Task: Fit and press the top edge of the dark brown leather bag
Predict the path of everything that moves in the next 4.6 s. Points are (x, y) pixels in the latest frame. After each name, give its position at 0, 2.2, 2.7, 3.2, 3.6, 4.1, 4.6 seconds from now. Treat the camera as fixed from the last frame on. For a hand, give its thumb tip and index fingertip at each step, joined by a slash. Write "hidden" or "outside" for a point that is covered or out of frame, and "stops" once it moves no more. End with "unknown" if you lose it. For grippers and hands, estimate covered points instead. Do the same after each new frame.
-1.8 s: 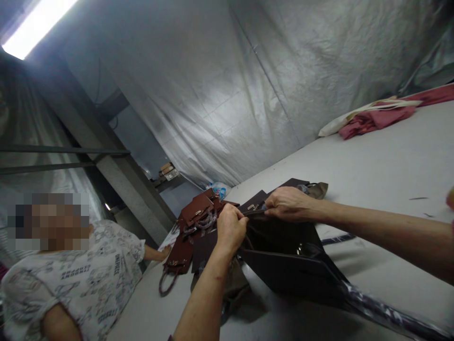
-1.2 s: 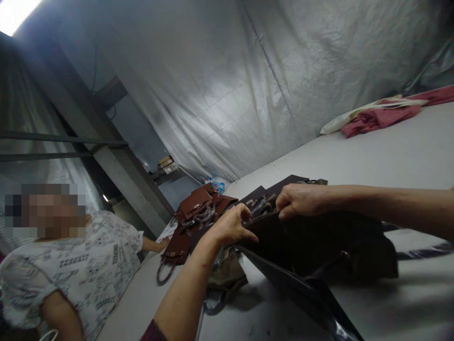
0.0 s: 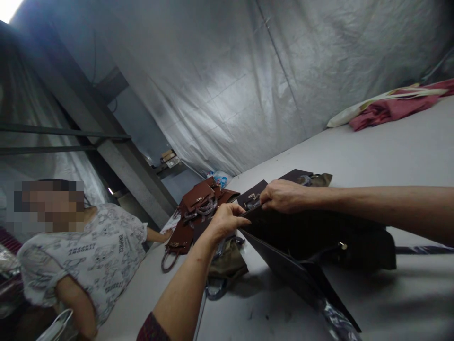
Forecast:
dark brown leather bag with olive lining: (305, 256) (295, 266) (296, 274) (295, 269) (293, 265) (295, 265) (297, 268)
left hand: (256, 225)/(246, 220) (246, 262)/(244, 258) (247, 259)/(244, 257) (242, 249)/(244, 256) (243, 248)/(245, 256) (241, 246)/(246, 239) (241, 244)/(246, 251)
right hand: (261, 210)/(267, 213) (322, 195)/(318, 197) (282, 212)/(282, 216) (281, 209)/(283, 215) (280, 205)/(284, 212) (280, 205)/(288, 211) (280, 205)/(289, 212)

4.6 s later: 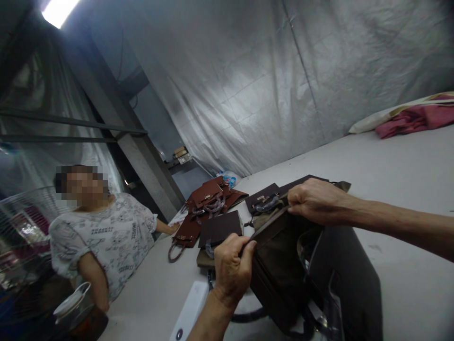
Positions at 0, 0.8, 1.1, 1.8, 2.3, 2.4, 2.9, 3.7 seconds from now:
dark brown leather bag with olive lining: (306, 270) (319, 271) (317, 269) (315, 272) (312, 268) (310, 268) (302, 266) (296, 277)
left hand: (251, 241)/(255, 248) (273, 222)/(270, 231) (287, 222)/(283, 219) (284, 220)/(290, 214) (284, 218)/(289, 215) (284, 218)/(289, 216) (271, 220)/(271, 223) (270, 221)/(272, 224)
right hand: (293, 207)/(302, 215) (300, 206)/(308, 214) (301, 206)/(310, 215) (301, 211)/(309, 217) (296, 205)/(300, 212) (296, 205)/(301, 213) (302, 182)/(310, 187) (291, 213)/(294, 218)

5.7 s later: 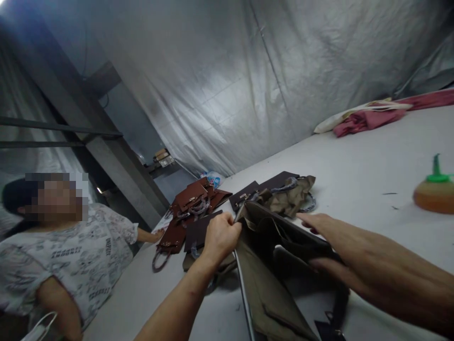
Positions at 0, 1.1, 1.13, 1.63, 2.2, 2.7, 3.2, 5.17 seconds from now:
dark brown leather bag with olive lining: (280, 270) (282, 247) (281, 245) (277, 238) (277, 237) (274, 240) (284, 242) (298, 247)
left hand: (235, 226)/(234, 231) (250, 206)/(249, 210) (249, 206)/(249, 209) (248, 204)/(245, 208) (245, 204)/(243, 209) (246, 206)/(243, 210) (253, 219)/(240, 204) (248, 223)/(245, 209)
right hand: (316, 258)/(296, 226) (297, 203)/(289, 200) (296, 202)/(288, 200) (291, 194)/(285, 194) (290, 197)/(288, 204) (269, 199)/(275, 207) (264, 202)/(263, 206) unknown

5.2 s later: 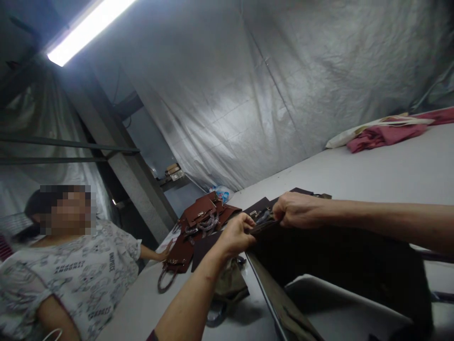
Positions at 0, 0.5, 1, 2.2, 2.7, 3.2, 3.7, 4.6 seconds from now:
dark brown leather bag with olive lining: (316, 273) (322, 279) (319, 278) (318, 270) (316, 274) (309, 273) (310, 276) (299, 276)
left hand: (259, 242)/(255, 226) (267, 237)/(266, 228) (266, 239)/(264, 228) (263, 228)/(263, 228) (262, 226)/(262, 227) (268, 228)/(264, 223) (275, 221)/(271, 221) (276, 218)/(270, 223)

